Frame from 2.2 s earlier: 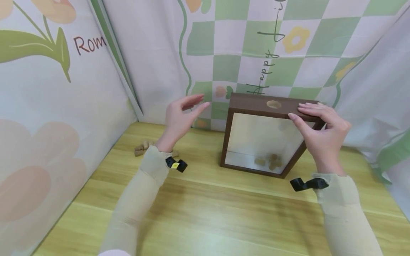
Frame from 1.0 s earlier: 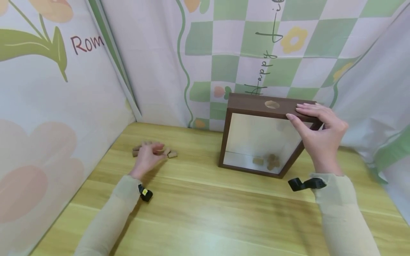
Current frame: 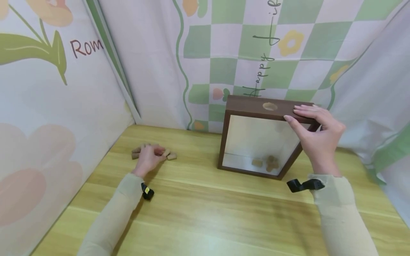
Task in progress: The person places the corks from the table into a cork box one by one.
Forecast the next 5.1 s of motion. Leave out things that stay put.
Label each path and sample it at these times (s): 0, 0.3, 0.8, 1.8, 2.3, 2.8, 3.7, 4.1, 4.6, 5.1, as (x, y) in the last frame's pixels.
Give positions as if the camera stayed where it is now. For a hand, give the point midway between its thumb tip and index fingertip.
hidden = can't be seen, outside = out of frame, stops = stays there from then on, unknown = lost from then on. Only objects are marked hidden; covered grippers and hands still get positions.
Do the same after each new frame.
light tan cork: (166, 153) (165, 151) (164, 144) (190, 131) (208, 125) (225, 120) (260, 109) (271, 103) (269, 107) hidden
left hand: (174, 153) (173, 151) (172, 144) (195, 129) (212, 121) (229, 116) (265, 107) (277, 99) (280, 99) (268, 92)

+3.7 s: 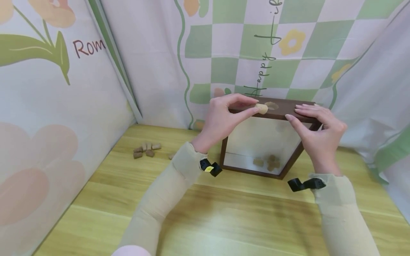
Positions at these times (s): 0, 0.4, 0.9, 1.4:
light tan cork: (261, 109) (272, 102) (271, 107) hidden
left hand: (266, 107) (278, 98) (281, 98) (269, 91)

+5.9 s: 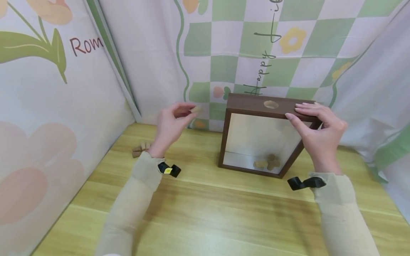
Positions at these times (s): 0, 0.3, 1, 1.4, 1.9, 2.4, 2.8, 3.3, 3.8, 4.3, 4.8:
light tan cork: (195, 110) (225, 103) (270, 96) (272, 103) hidden hidden hidden hidden hidden hidden hidden
left hand: (205, 111) (230, 105) (277, 95) (283, 95) (270, 90) (234, 95) (208, 106) (179, 129) (156, 137) (146, 141) (145, 145)

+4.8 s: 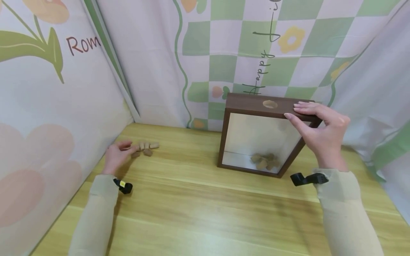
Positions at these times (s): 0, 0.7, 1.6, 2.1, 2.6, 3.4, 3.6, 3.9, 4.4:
brown cork: (136, 149) (136, 148) (136, 150) (137, 143) (149, 135) (177, 128) (186, 125) (196, 122) (212, 111)
left hand: (143, 145) (145, 148) (145, 149) (147, 142) (158, 135) (186, 129) (194, 125) (204, 121) (219, 111)

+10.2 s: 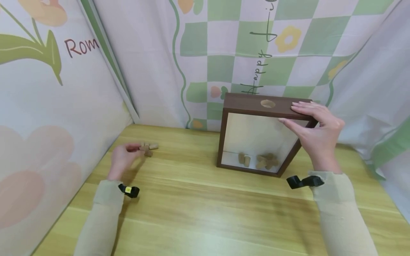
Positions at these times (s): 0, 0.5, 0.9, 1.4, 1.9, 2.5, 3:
brown cork: (144, 148) (159, 139) (171, 139) (184, 138) (197, 134) (212, 114) (240, 98)
left hand: (151, 148) (166, 139) (177, 137) (191, 137) (203, 132) (218, 114) (245, 98)

